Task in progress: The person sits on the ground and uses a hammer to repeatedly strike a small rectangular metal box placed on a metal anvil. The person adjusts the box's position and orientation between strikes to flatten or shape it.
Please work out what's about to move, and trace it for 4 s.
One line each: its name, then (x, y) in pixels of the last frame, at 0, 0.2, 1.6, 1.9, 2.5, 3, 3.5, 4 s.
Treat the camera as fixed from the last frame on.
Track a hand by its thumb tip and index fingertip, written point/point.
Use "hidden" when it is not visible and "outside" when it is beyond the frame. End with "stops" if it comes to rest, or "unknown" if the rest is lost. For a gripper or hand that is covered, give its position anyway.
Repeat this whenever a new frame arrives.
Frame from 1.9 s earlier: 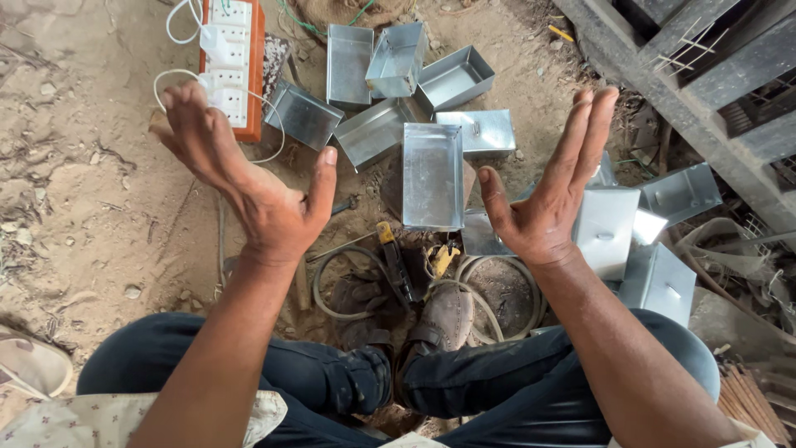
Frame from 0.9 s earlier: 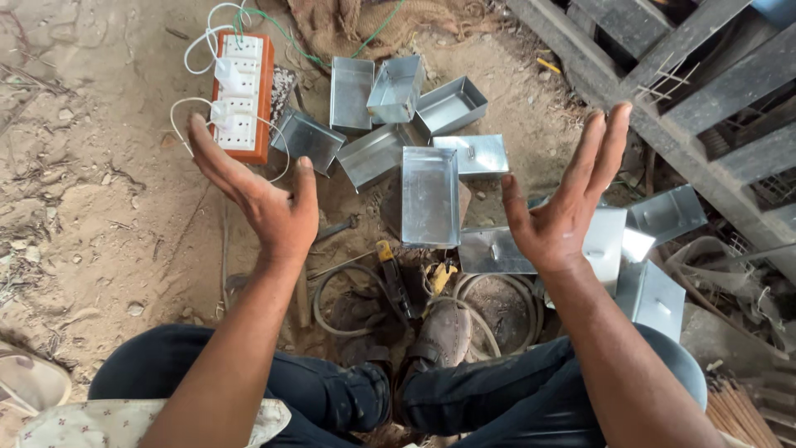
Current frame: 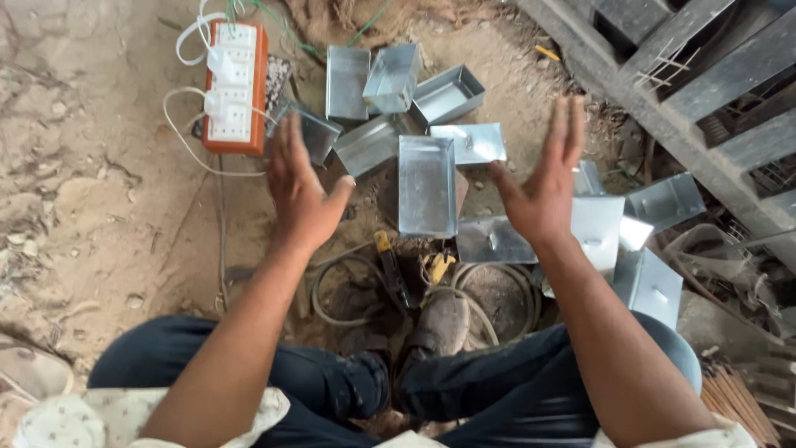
open rectangular galvanized metal box: (427, 187) (427, 187) (409, 184) (405, 187) (422, 160) (444, 164) (428, 168) (419, 177)
left hand: (347, 184)/(286, 125) (382, 222)/(351, 167) (394, 224)/(384, 225) (380, 224)/(382, 226) (387, 211)/(390, 215) (376, 197)/(366, 186) (388, 185)/(371, 167) (404, 219)/(396, 176)
right hand: (490, 168)/(556, 109) (458, 198)/(484, 174) (446, 217)/(443, 230) (439, 213)/(435, 219) (483, 167)/(445, 171) (440, 210)/(483, 135) (465, 203)/(455, 163) (468, 171)/(441, 162)

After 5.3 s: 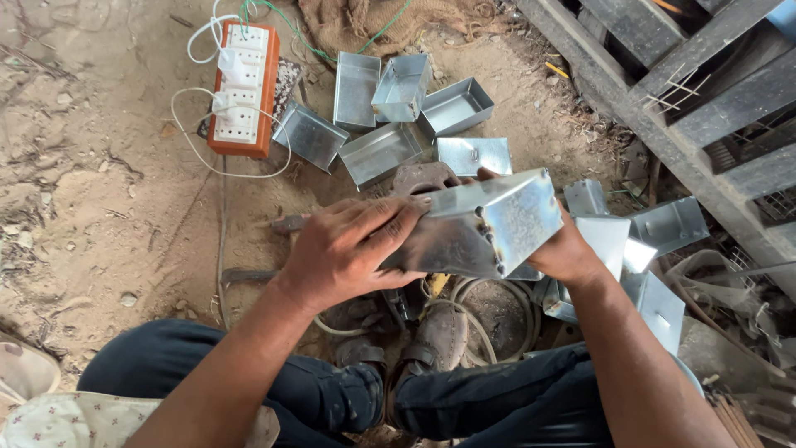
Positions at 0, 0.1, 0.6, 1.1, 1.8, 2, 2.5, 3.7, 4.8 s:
open rectangular galvanized metal box: (470, 227) (464, 219) (452, 222) (396, 212) (296, 153) (302, 151) (309, 155) (235, 107) (436, 196)
hammer with reddish head and wooden handle: (292, 234) (292, 234) (292, 234) (292, 234) (292, 234) (292, 234) hidden (341, 245) (565, 261)
left hand: (419, 279)/(417, 209) (415, 274)/(419, 208) (405, 271)/(408, 203) (370, 182)/(379, 185) (251, 139)/(284, 129) (255, 136)/(274, 132) (268, 147)/(293, 144) (172, 113)/(192, 91) (412, 178)/(409, 158)
right hand: (490, 250)/(487, 176) (488, 253)/(484, 177) (470, 243)/(471, 199) (457, 222)/(442, 195) (439, 223)/(429, 210) (389, 288)/(385, 269) (289, 301)/(294, 285) (357, 267)/(358, 243) (517, 241)/(514, 242)

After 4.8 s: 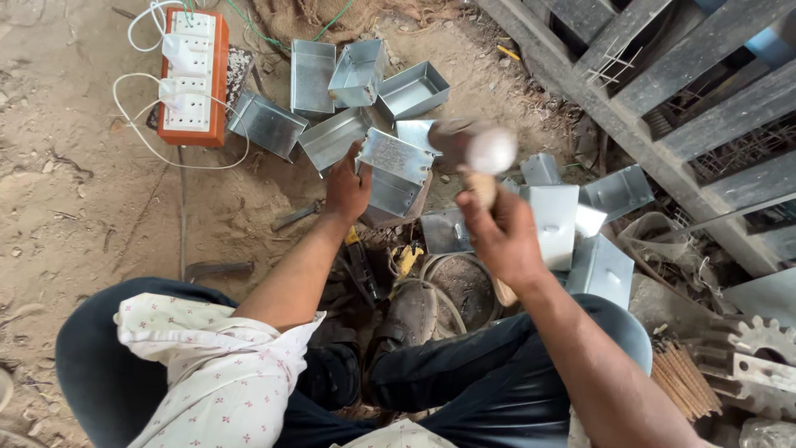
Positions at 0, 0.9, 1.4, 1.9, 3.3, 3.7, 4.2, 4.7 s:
open rectangular galvanized metal box: (393, 173) (398, 176) (395, 171) (398, 159) stops
hammer with reddish head and wooden handle: (480, 178) (497, 179) (468, 193) (532, 186) (461, 186) (470, 175) (487, 161) (490, 162)
left hand: (368, 156)/(365, 137) (369, 157)/(369, 141) (373, 162)/(364, 144) (382, 148)/(371, 150) (383, 148)/(365, 155) (381, 149)/(367, 152) stops
right hand: (463, 197)/(462, 202) (478, 193)/(484, 201) (452, 205)/(470, 224) (505, 193)/(503, 185) (452, 204)/(471, 216) (459, 190)/(473, 212) (472, 175)/(478, 196) (474, 176)/(482, 200)

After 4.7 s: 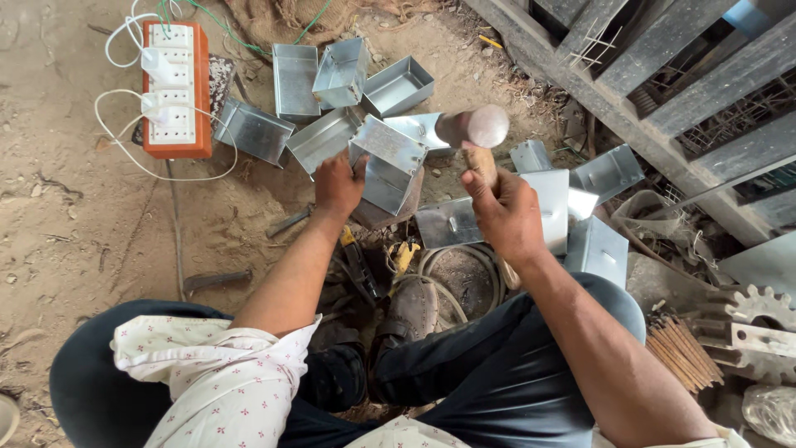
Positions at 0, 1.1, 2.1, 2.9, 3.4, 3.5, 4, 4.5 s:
open rectangular galvanized metal box: (387, 164) (377, 148) (375, 124) (354, 120) (384, 159) (397, 166) (412, 159) (408, 156)
hammer with reddish head and wooden handle: (479, 159) (481, 183) (445, 229) (426, 276) (490, 212) (499, 193) (505, 138) (438, 142)
left hand: (366, 155)/(355, 153) (368, 144)/(364, 143) (362, 120)/(367, 109) (342, 118)/(340, 113) (359, 175)/(347, 150) (366, 179)/(352, 150) (379, 187)/(361, 165) (381, 184)/(363, 159)
right hand: (464, 175)/(474, 198) (466, 194)/(475, 218) (447, 242)/(465, 241) (438, 274)/(447, 277) (492, 225)/(522, 233) (499, 206)/(521, 220) (470, 171)/(468, 182) (422, 163)/(429, 174)

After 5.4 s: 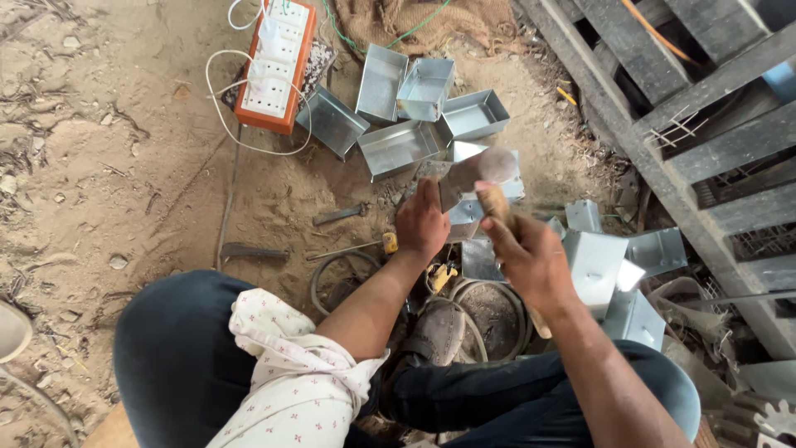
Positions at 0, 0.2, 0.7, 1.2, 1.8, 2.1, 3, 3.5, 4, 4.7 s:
open rectangular galvanized metal box: (468, 199) (472, 195) (469, 190) (461, 201) (464, 190) (453, 203) (422, 189) (429, 187) stops
hammer with reddish head and wooden handle: (493, 200) (524, 194) (510, 188) (486, 190) (499, 158) (480, 174) (682, 249) (535, 235) (498, 236) (532, 230)
left hand: (443, 207)/(434, 175) (442, 204)/(435, 177) (440, 207)/(432, 179) (441, 208)/(431, 181) (435, 204)/(431, 176) (434, 206)/(426, 181) (421, 186)/(438, 168) (438, 182)/(453, 172) stops
right hand: (487, 221)/(493, 243) (514, 216)/(512, 237) (499, 214)/(497, 230) (480, 206)/(488, 234) (490, 188)/(492, 214) (475, 198)/(480, 224) (647, 243)/(621, 244) (516, 239)/(513, 244) (491, 243)/(492, 255) (510, 233)/(511, 249)

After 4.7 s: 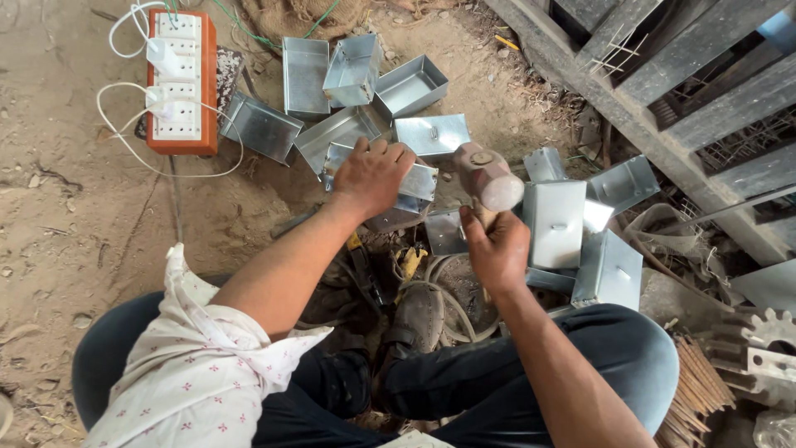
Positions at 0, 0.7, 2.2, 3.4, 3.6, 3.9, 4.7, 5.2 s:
hammer with reddish head and wooden handle: (486, 203) (478, 200) (478, 192) (456, 203) (460, 214) (474, 214) (472, 214) (495, 204)
left hand: (389, 172)/(403, 158) (386, 175)/(404, 159) (388, 176)/(403, 167) (387, 166)/(400, 161) (389, 169)/(400, 160) (388, 168)/(399, 161) (388, 172)/(403, 160) (362, 171)/(328, 140)
right hand: (464, 211)/(471, 226) (460, 212)/(464, 226) (460, 204)/(469, 212) (444, 220)/(457, 236) (448, 226)/(457, 233) (455, 230)/(466, 238) (462, 232)/(470, 240) (476, 222)/(484, 236)

